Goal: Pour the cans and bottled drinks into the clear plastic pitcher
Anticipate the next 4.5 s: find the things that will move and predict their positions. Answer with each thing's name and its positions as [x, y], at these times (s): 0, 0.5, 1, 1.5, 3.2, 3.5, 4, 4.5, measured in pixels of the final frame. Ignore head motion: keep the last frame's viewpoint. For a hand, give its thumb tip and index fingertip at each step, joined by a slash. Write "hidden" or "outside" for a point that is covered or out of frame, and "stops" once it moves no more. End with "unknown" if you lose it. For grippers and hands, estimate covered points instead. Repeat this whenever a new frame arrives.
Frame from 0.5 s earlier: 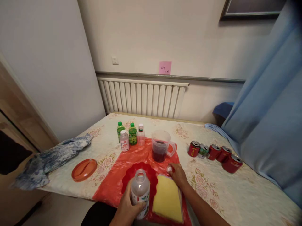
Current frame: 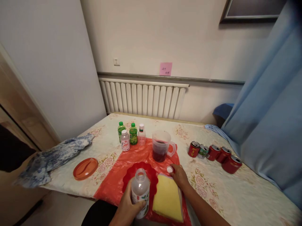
clear bottle with white and green label: [141, 193] [140, 193] [138, 191] [137, 189] hidden [140, 169] [140, 170] [141, 171]
clear plastic pitcher: [161, 146] [161, 146] [161, 146] [161, 147] [166, 142] [169, 155] [171, 168] [170, 170]
right hand: [172, 172]/[169, 167] [175, 167]/[173, 163] [174, 147]/[174, 146] [169, 146]/[170, 149] [173, 135]/[179, 142] [176, 143]/[182, 151] [176, 156]/[183, 165] [174, 157]/[184, 166]

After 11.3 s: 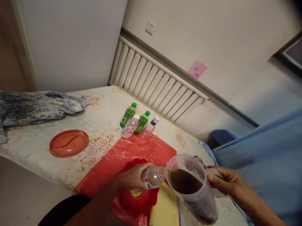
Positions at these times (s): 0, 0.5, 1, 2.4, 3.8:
clear plastic pitcher: [192, 187] [190, 188] [189, 187] [174, 142] [171, 144]
left hand: [149, 190]/[157, 172] [150, 191]/[157, 172] [147, 190]/[157, 171] [150, 186]/[157, 165] [150, 185]/[160, 165]
right hand: [206, 175]/[210, 184] [208, 178]/[212, 188] [209, 179]/[211, 188] [185, 148]/[184, 154] [177, 174]/[172, 166]

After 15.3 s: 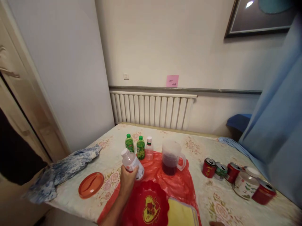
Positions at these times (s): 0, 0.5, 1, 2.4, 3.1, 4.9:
clear plastic pitcher: [171, 158] [171, 158] [171, 158] [171, 158] [171, 158] [170, 150]
clear bottle with white and pink label: [133, 166] [163, 199] outside outside [151, 194] [151, 184]
small white bottle cap: [125, 153] [153, 179] [182, 194] [204, 216] [177, 188] [168, 184]
left hand: [136, 166]/[130, 165] [166, 206]/[157, 193] outside/[179, 213] outside/[164, 215] [155, 202]/[148, 184] [149, 196]/[155, 179]

